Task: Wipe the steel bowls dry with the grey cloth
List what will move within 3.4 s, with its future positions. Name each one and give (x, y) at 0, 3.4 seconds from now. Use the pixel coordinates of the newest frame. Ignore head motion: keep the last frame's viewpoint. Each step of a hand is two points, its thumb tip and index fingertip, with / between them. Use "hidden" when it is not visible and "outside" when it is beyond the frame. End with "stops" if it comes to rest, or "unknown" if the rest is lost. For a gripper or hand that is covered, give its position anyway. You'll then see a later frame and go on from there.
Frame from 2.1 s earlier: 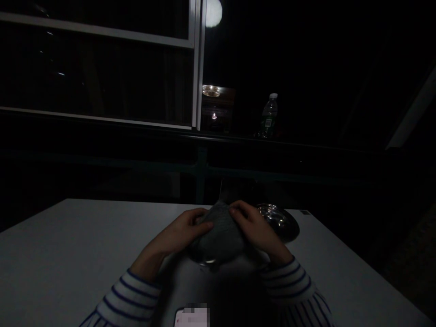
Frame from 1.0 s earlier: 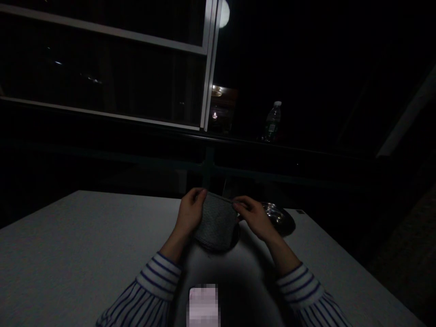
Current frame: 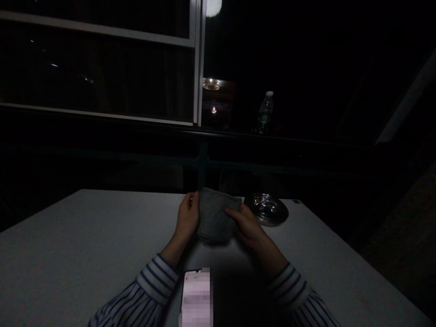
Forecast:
grey cloth: (217, 215) (196, 239)
left hand: (197, 192)/(200, 199) (188, 216)/(204, 222)
right hand: (227, 209)/(224, 203) (195, 258)/(191, 242)

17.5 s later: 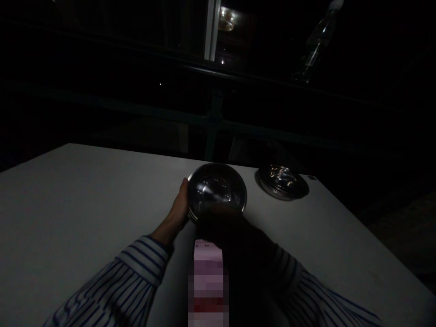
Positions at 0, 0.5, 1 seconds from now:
grey cloth: (219, 210) (211, 210) (202, 209)

